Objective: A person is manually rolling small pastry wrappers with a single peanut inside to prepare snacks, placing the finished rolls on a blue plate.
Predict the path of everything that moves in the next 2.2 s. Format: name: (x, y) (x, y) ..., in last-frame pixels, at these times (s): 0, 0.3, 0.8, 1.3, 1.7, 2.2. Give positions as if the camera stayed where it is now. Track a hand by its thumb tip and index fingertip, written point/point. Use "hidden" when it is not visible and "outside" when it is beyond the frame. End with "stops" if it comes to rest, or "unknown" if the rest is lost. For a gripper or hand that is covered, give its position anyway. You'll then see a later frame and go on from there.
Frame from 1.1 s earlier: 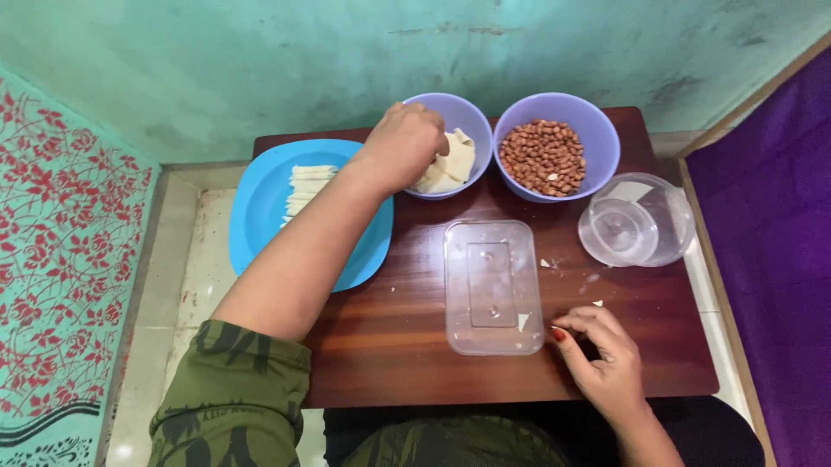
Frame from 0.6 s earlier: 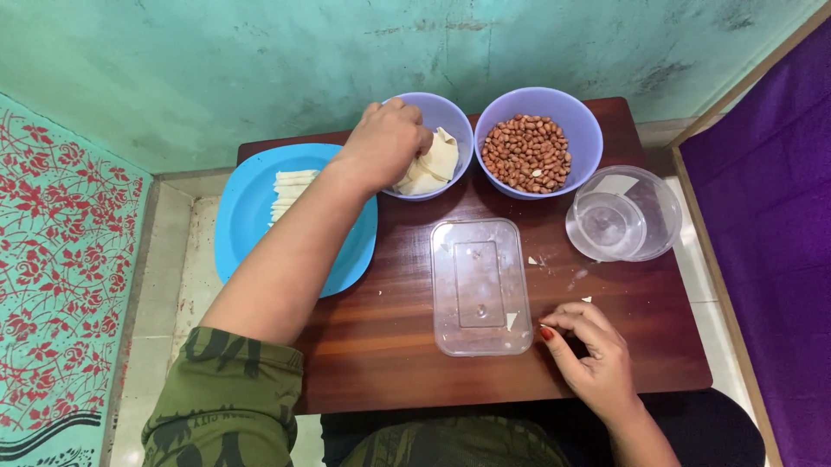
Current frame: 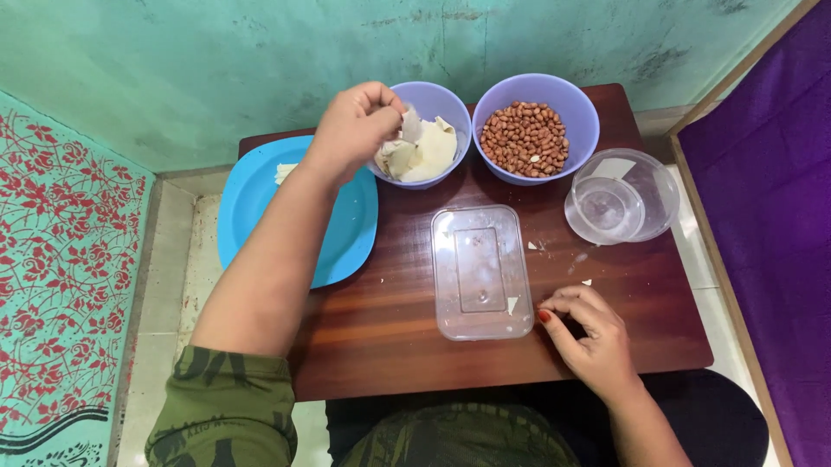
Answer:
small white pastry wrapper: (410, 125) (465, 212) (494, 291) (488, 285) (476, 282) (480, 279)
left hand: (394, 117)/(400, 116) (437, 200)/(452, 197) (460, 305)/(477, 284) (447, 283)/(461, 273) (443, 263)/(463, 253) (452, 281)/(461, 281)
right hand: (542, 319)/(544, 307) (541, 309)/(541, 309) (536, 307)/(536, 299) (493, 317)/(494, 308) (506, 281)/(505, 276) (532, 277)/(500, 273)

